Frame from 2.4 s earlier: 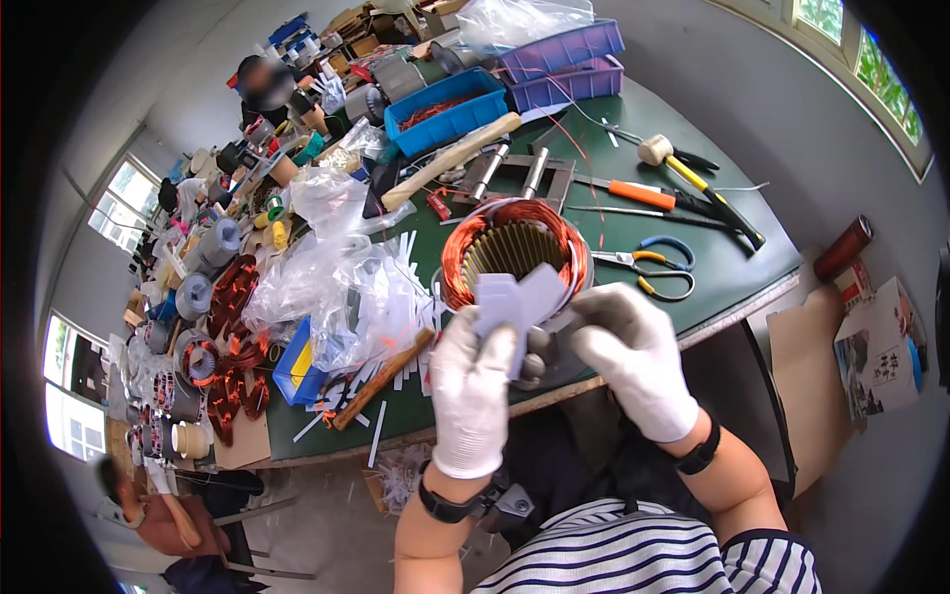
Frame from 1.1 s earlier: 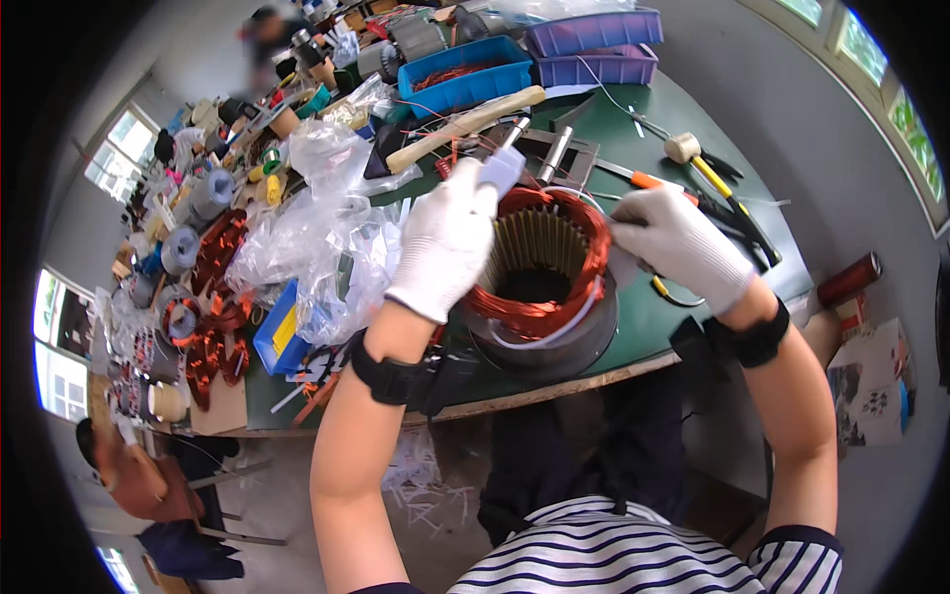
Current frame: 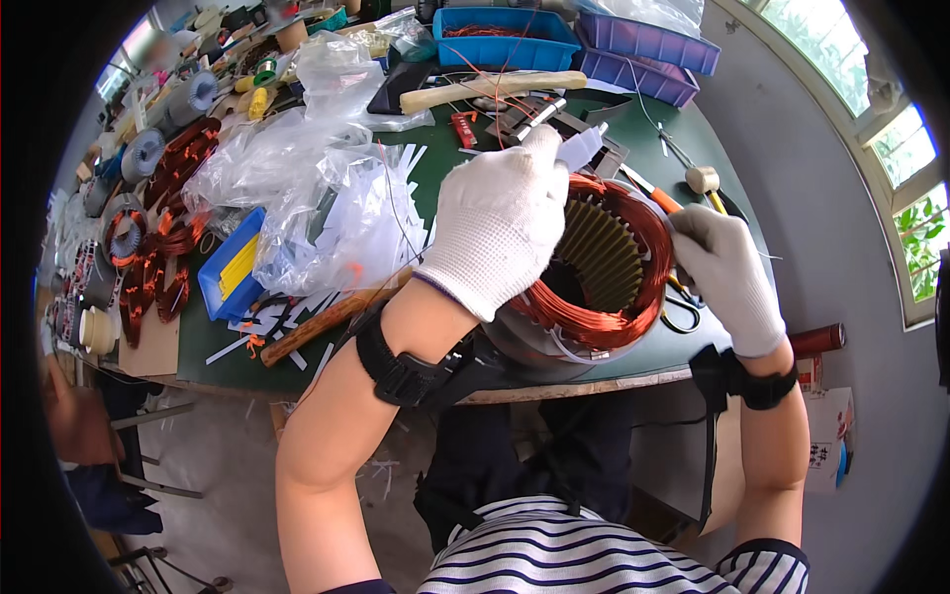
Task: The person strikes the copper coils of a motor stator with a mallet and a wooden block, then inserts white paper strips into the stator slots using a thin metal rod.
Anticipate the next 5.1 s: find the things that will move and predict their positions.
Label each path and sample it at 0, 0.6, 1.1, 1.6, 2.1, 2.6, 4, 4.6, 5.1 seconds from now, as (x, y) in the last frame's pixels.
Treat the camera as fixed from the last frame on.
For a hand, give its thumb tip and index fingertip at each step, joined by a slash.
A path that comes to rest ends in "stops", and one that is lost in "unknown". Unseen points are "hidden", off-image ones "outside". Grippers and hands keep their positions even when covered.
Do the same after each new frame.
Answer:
motor stator with copper coils: (582, 270) (588, 277) (588, 276) (587, 271) (594, 288) (596, 293) (597, 280) (604, 287) (604, 287)
stack of white insulation papers: (580, 147) (586, 151) (581, 149) (583, 149) (658, 218) (662, 216) (646, 180) (579, 144) (644, 182)
left hand: (552, 168)/(542, 160) (560, 170)/(548, 159) (558, 170)/(544, 164) (560, 165)/(547, 148) (623, 212)/(627, 194) (618, 219)/(623, 198) (614, 186)/(610, 172) (587, 170)/(589, 166) (665, 217)/(648, 186)
right hand: (679, 239)/(669, 238) (670, 212)/(662, 219) (656, 196)/(636, 201) (628, 180)/(617, 190) (678, 233)/(669, 231) (675, 243)/(664, 237) (637, 198)/(618, 178) (645, 166)/(642, 167) (705, 244)/(717, 210)

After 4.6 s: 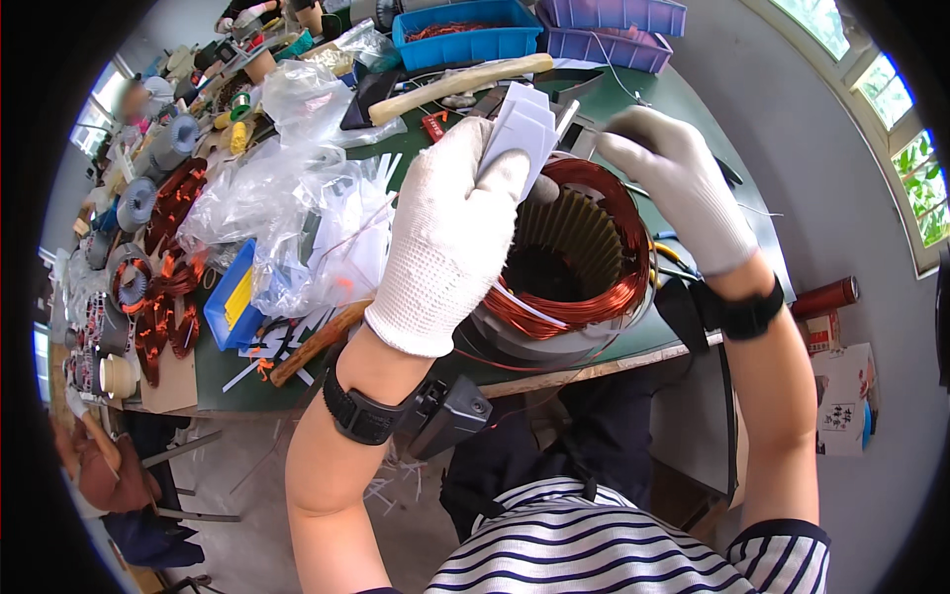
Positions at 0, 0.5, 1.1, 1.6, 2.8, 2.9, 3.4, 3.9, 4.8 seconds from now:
motor stator with copper coils: (567, 260) (567, 260) (567, 260) (593, 260) (562, 292) (562, 292) (559, 289) (557, 285) (548, 287)
stack of white insulation papers: (520, 131) (586, 158) (130, 416) (678, 296) (670, 246) (669, 247) (672, 249) (671, 247) (648, 244)
single white insulation paper: hidden (639, 194) (605, 345) (634, 355) (657, 288) (661, 289) (668, 302) (659, 293) (656, 394)
left hand: (529, 156)/(536, 151) (611, 191)/(596, 160) (173, 404)/(123, 317) (638, 323)/(641, 292) (665, 259)/(650, 219) (663, 260)/(649, 220) (663, 266)/(649, 221) (659, 264)/(646, 221) (644, 261)/(624, 252)
right hand: (600, 140)/(602, 141) (668, 213)/(673, 174) (608, 368)/(605, 363) (634, 387)/(635, 391) (663, 298)/(645, 304) (661, 298)/(643, 304) (668, 324)/(646, 319) (655, 311)/(648, 326) (671, 396)/(668, 397)

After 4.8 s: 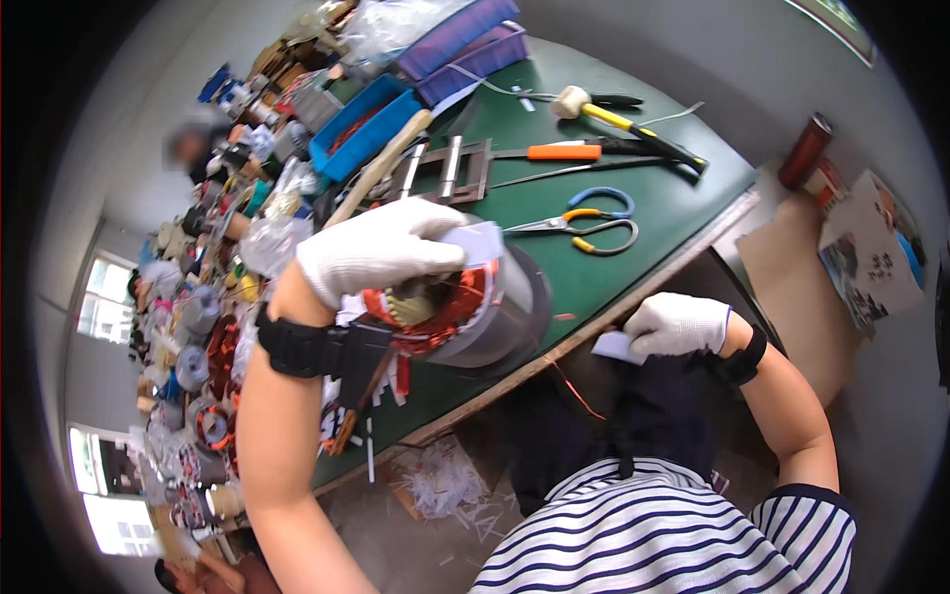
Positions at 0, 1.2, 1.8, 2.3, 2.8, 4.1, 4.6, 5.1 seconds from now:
motor stator with copper coils: (463, 304) (451, 289) (451, 289) (461, 285) (463, 278) (470, 274) (463, 270) (474, 270)
stack of white insulation papers: (472, 242) hidden (335, 254) (410, 197) (406, 203) (404, 205) (426, 183) (439, 197)
single white insulation paper: (617, 347) (818, 139) (554, 292) (507, 261) (524, 245) hidden hidden hidden
left hand: (462, 260)/(466, 257) (340, 225)/(340, 204) (346, 262)/(335, 246) (407, 208)/(410, 203) (403, 214)/(402, 210) (405, 224)/(402, 225) (448, 226)/(445, 214) (470, 219)/(478, 226)
right hand: (631, 343)/(636, 344) (804, 166)/(794, 171) (582, 312)/(578, 315) (527, 263)/(535, 271) (512, 227)/(514, 227) (507, 206)/(505, 209) (489, 199)/(500, 202) (479, 191)/(485, 187)

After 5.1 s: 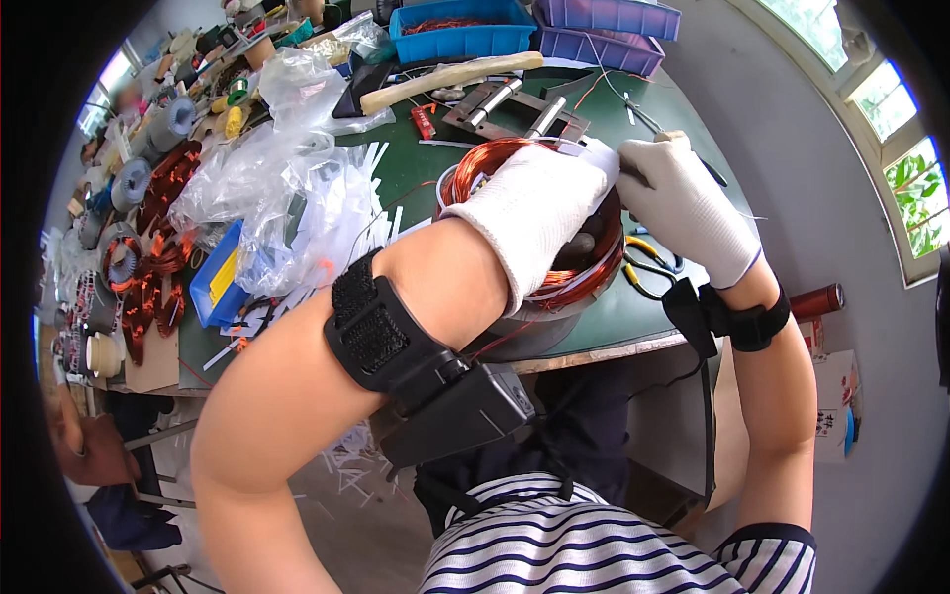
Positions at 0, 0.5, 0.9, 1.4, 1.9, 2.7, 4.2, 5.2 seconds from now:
motor stator with copper coils: (557, 245) (549, 245) (549, 244) (545, 231) (540, 236) (535, 242) (541, 255) (532, 250)
stack of white insulation papers: (595, 156) (580, 168) (577, 151) (542, 129) (561, 141) (567, 139) (594, 165) (599, 171)
single white insulation paper: hidden (642, 181) (631, 188) (633, 202) hidden hidden hidden hidden
left hand: (621, 203)/(607, 210) (584, 163)/(591, 171) (568, 168)/(578, 161) (522, 146)/(510, 139) (536, 151)/(530, 140) (545, 151)/(541, 140) (561, 168)/(572, 152) (562, 179)/(567, 158)
right hand: (628, 178)/(624, 177) (677, 179)/(671, 183) (653, 191)/(636, 184) (637, 193)/(630, 199) (637, 205)/(631, 206) (638, 208)/(632, 212) (612, 160)/(594, 155) (624, 194)/(612, 190)

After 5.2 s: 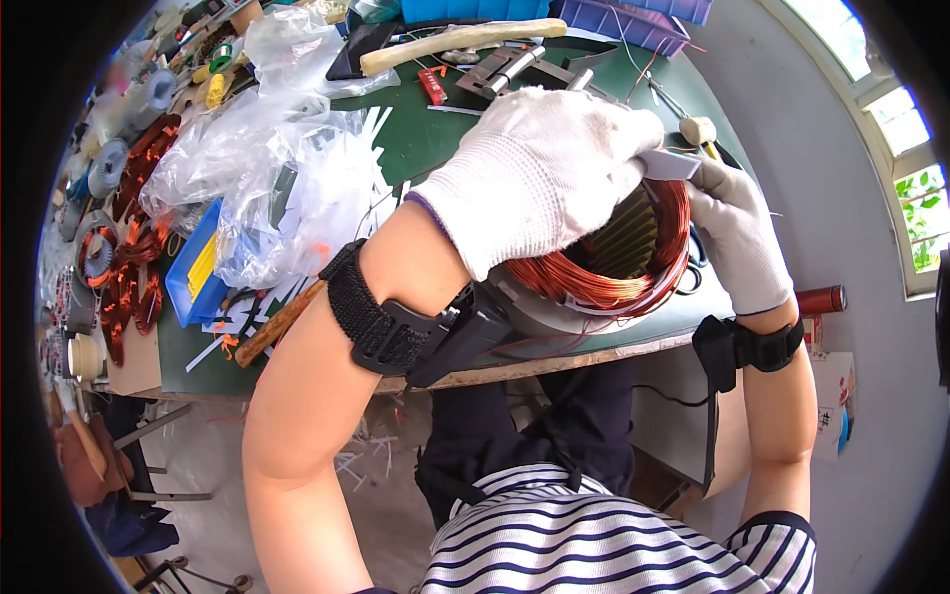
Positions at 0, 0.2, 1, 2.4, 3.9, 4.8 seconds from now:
motor stator with copper coils: (597, 252) (603, 255) (616, 260) (616, 260) (605, 251) (592, 214)
stack of white insulation papers: (668, 165) (667, 169) (681, 104) (685, 307) hidden (764, 246)
left hand: (626, 168)/(629, 144) (628, 170)/(636, 144) (671, 136)/(660, 112) (509, 53)/(511, 57) (596, 140)/(634, 129) (743, 311)/(718, 244)
right hand: (680, 190)/(664, 183) (685, 196)/(675, 182) (713, 183)/(703, 163) (702, 297)/(679, 286) (676, 162)/(667, 162) (786, 237)/(764, 183)

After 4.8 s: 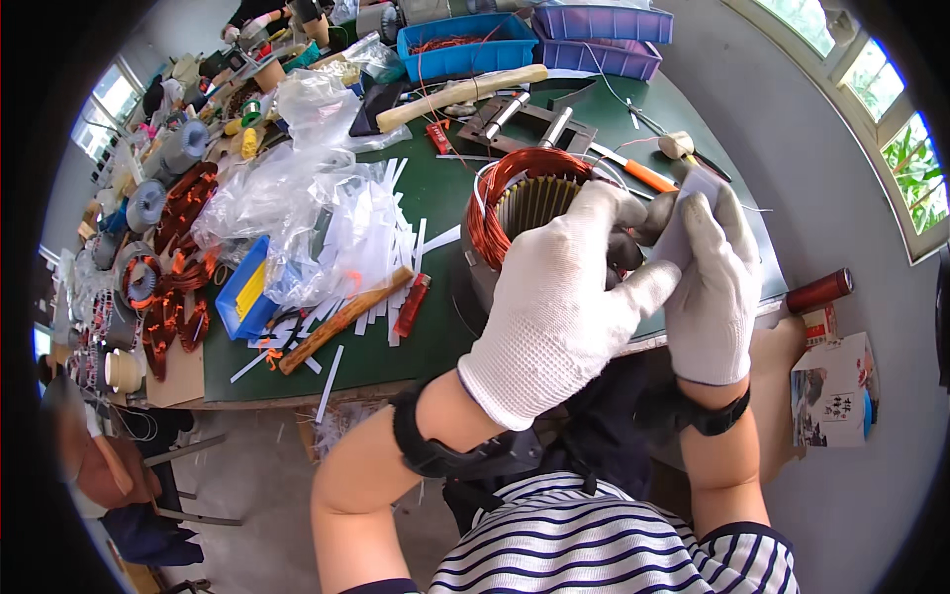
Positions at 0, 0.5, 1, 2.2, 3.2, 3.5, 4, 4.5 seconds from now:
motor stator with copper coils: (534, 215) (548, 243) (546, 235) (535, 246) (529, 245) (520, 245) (514, 253) (509, 254)
stack of white insulation papers: (686, 215) (677, 238) (613, 180) (584, 171) (575, 164) (575, 161) (541, 163) hidden
single white insulation paper: hidden (486, 243) (506, 275) hidden hidden hidden hidden hidden
left hand: (668, 267)/(640, 221) (473, 259)/(474, 245) (497, 291)/(500, 300) (462, 195)/(465, 186) (476, 195)/(478, 182) (465, 194)/(469, 172) (473, 185)/(484, 168) (472, 191)/(480, 172)
right hand: (699, 201)/(679, 166) (688, 219)/(658, 191) (611, 168)/(590, 157) (589, 179)/(577, 169) (581, 175)/(571, 163) (582, 174)/(571, 159) (568, 180)/(542, 151) (563, 189)/(510, 163)

